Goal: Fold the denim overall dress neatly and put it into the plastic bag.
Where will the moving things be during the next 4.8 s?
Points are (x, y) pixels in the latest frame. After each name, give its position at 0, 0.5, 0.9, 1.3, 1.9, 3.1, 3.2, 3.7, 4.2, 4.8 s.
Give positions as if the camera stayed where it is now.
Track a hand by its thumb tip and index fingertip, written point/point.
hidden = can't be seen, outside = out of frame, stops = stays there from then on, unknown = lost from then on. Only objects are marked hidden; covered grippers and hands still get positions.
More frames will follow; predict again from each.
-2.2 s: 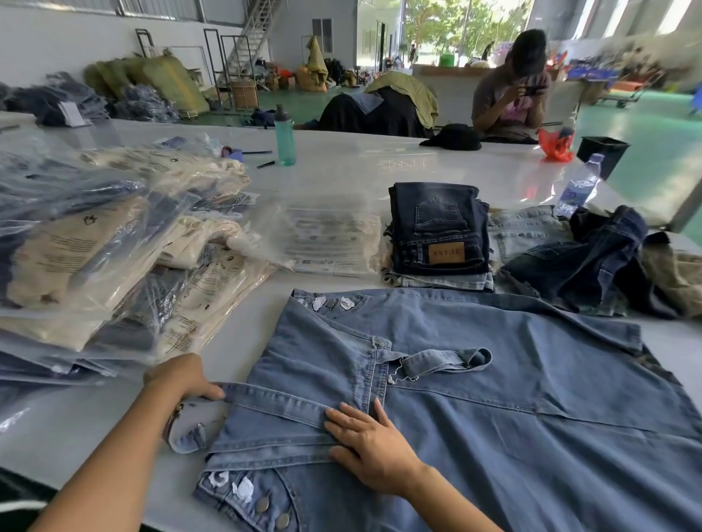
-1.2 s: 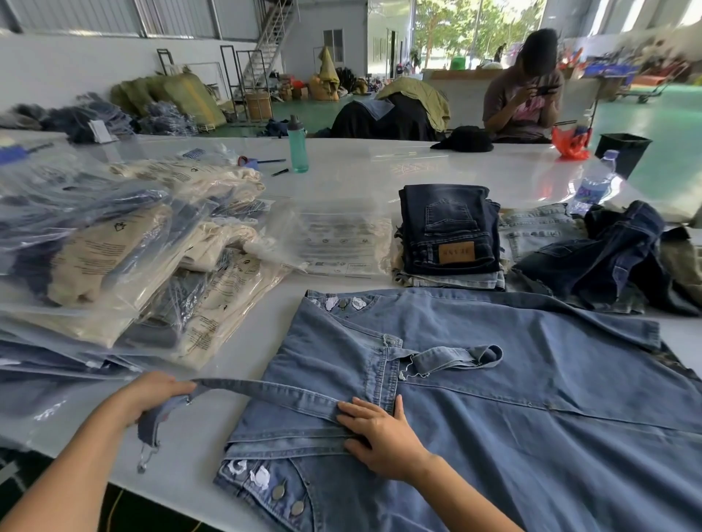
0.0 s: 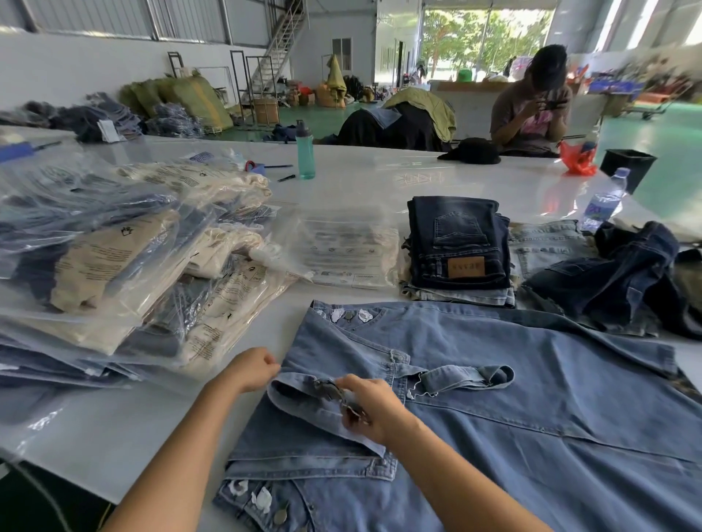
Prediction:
blue denim overall dress: (474, 428) (474, 426) (474, 426) (473, 427) (479, 427) (503, 405) (504, 403) (472, 411) (469, 409) (466, 404)
left hand: (276, 364)/(272, 370) (273, 400)/(280, 375) (252, 429)/(264, 398) (280, 395)/(278, 358) (353, 412)/(342, 374) (376, 336)/(361, 324) (338, 306)/(327, 284) (384, 346)/(378, 322) (416, 351)/(408, 340) (387, 351)/(360, 328)
right hand: (334, 387)/(340, 391) (363, 405)/(364, 405) (374, 401)/(379, 399) (386, 396)/(386, 383) (393, 397)/(396, 384) (439, 348)/(439, 334) (428, 347)/(421, 352) (476, 318)/(461, 314) (510, 279)/(466, 287) (394, 294)/(400, 308)

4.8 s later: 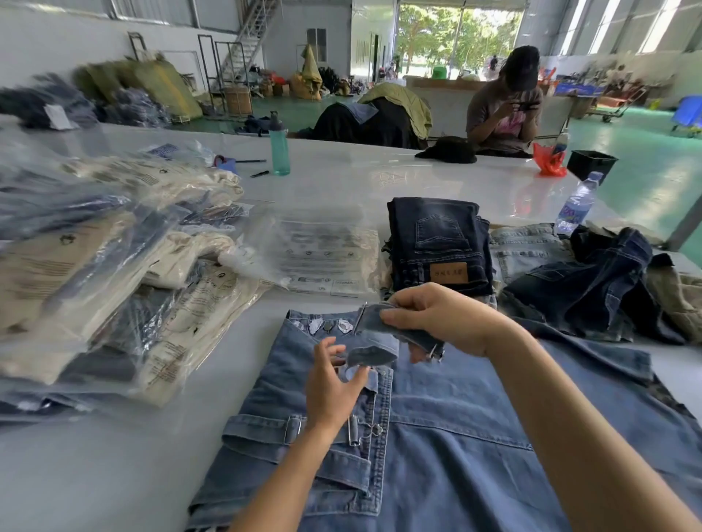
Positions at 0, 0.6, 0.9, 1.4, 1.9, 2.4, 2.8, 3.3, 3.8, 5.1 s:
blue denim overall dress: (455, 430) (431, 434) (475, 428) (473, 427) (468, 426) (470, 424) (465, 417) (454, 425) stops
left hand: (370, 368)/(340, 344) (268, 360)/(264, 371) (264, 384)/(259, 378) (287, 380)/(282, 362) (284, 374)/(280, 370) (275, 382)/(269, 378) (269, 369)/(262, 370) (271, 396)/(280, 385) (280, 382)/(288, 364) (271, 371)/(273, 365)
right hand: (378, 315)/(385, 329) (305, 323)/(305, 325) (343, 365)/(339, 363) (367, 363)/(370, 358) (370, 378)/(374, 371) (344, 345)/(347, 358) (331, 345)/(330, 341) (354, 365)/(351, 370) (357, 377)/(348, 371) (361, 370)/(357, 376)

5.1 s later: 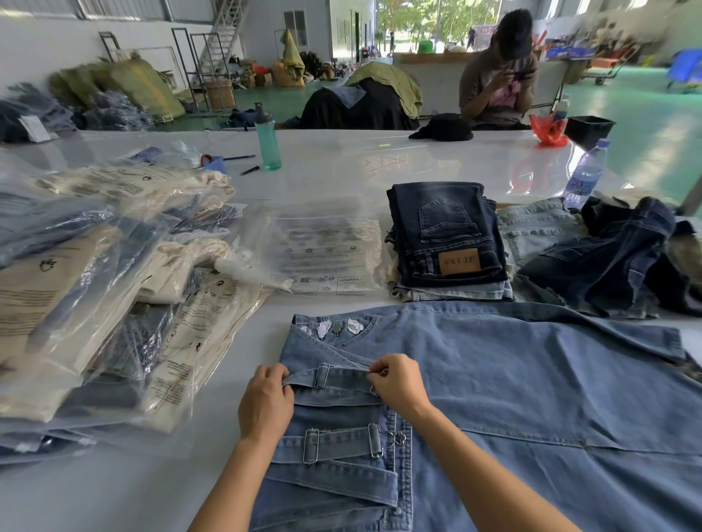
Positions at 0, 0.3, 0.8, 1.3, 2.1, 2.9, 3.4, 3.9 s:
blue denim overall dress: (483, 430) (485, 431) (482, 428) (477, 429) (485, 439) (511, 459) (485, 427) (478, 421)
left hand: (282, 384)/(284, 377) (279, 387)/(281, 380) (282, 373)/(282, 367) (276, 360)/(286, 358) (355, 387)/(341, 349) (455, 473)/(438, 449) (435, 500)/(432, 447) (439, 504)/(435, 455)
right hand: (377, 374)/(373, 381) (367, 381)/(370, 381) (376, 400)/(371, 402) (366, 394)/(363, 397) (347, 433)/(364, 391) (608, 464)/(613, 430) (584, 364)/(588, 351) (543, 361)/(546, 329)

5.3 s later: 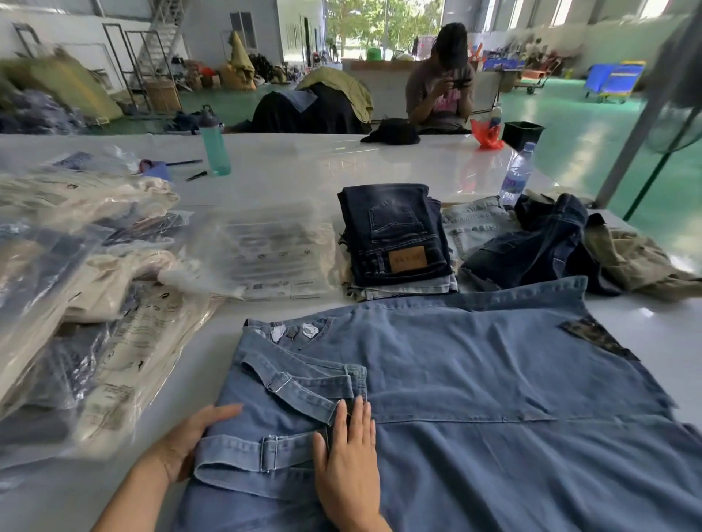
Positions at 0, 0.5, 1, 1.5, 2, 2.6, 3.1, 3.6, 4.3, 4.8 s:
blue denim overall dress: (428, 422) (434, 442) (440, 436) hidden hidden hidden hidden (497, 419) (499, 417) (501, 430)
left hand: (247, 415)/(260, 418) (220, 452)/(242, 405) (268, 397)/(298, 329) unknown
right hand: (308, 449)/(337, 431) (323, 417)/(344, 385) (322, 401)/(332, 380) unknown

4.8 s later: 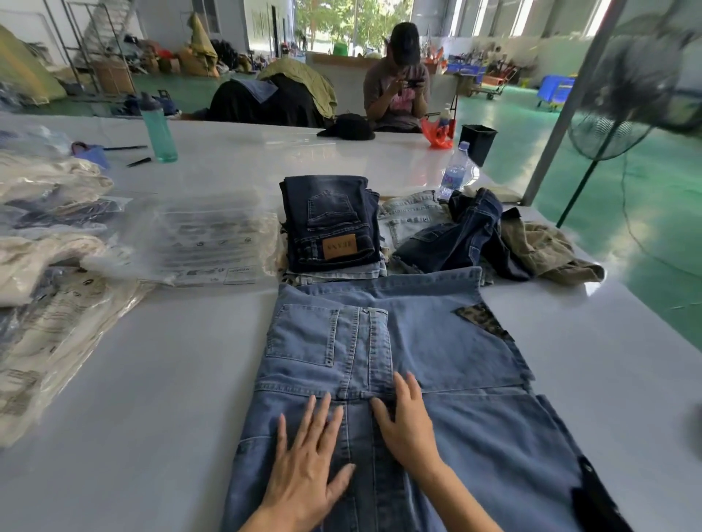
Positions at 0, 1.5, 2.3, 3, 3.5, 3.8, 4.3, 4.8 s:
blue denim overall dress: (404, 397) (408, 433) (399, 401) (382, 306) (376, 329) (405, 397) (423, 406) (410, 404)
left hand: (354, 474)/(338, 414) outside (266, 407)/(285, 404) (283, 288)/(276, 296) (291, 321)/(269, 322) unknown
right hand: (371, 396)/(391, 367) (558, 485)/(575, 446) (598, 456)/(582, 448) (481, 266)/(483, 263) (469, 313)/(486, 319) (546, 391)/(557, 384) (334, 367)/(340, 340) (300, 367)/(312, 358)

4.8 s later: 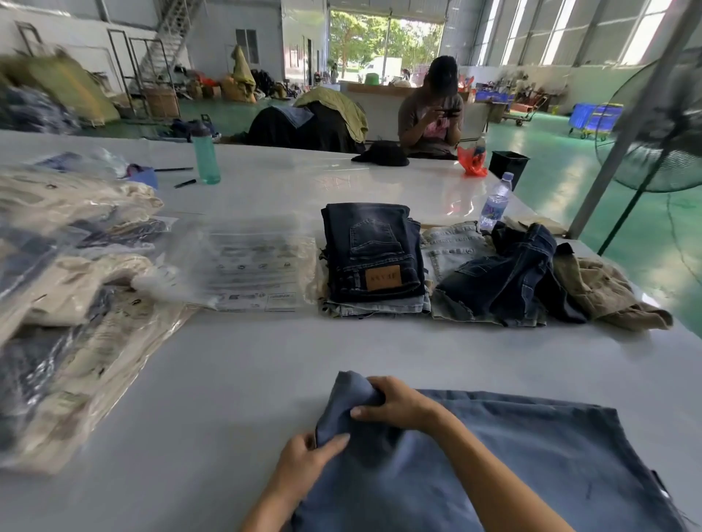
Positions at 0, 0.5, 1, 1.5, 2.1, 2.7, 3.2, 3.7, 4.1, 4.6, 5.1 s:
blue denim overall dress: (472, 466) (479, 481) (433, 489) (432, 469) (439, 456) (438, 472) (451, 504) (439, 501) (438, 502) (435, 494) (430, 488)
left hand: (348, 439)/(340, 457) (329, 454)/(319, 456) (308, 437)/(283, 429) (314, 388)/(291, 407) (394, 395)/(365, 400) (354, 418)/(330, 381) (376, 484)/(356, 429) (361, 503)/(333, 515) (355, 490)/(324, 484) (313, 376)/(298, 397) (370, 386)/(342, 366)
right hand: (349, 411)/(359, 400) (333, 422)/(336, 385) (537, 438)/(552, 413) (566, 417)/(580, 415) (449, 399)/(461, 365) (506, 443)/(517, 409) (368, 519)/(366, 477) (482, 510)/(503, 468) outside outside outside

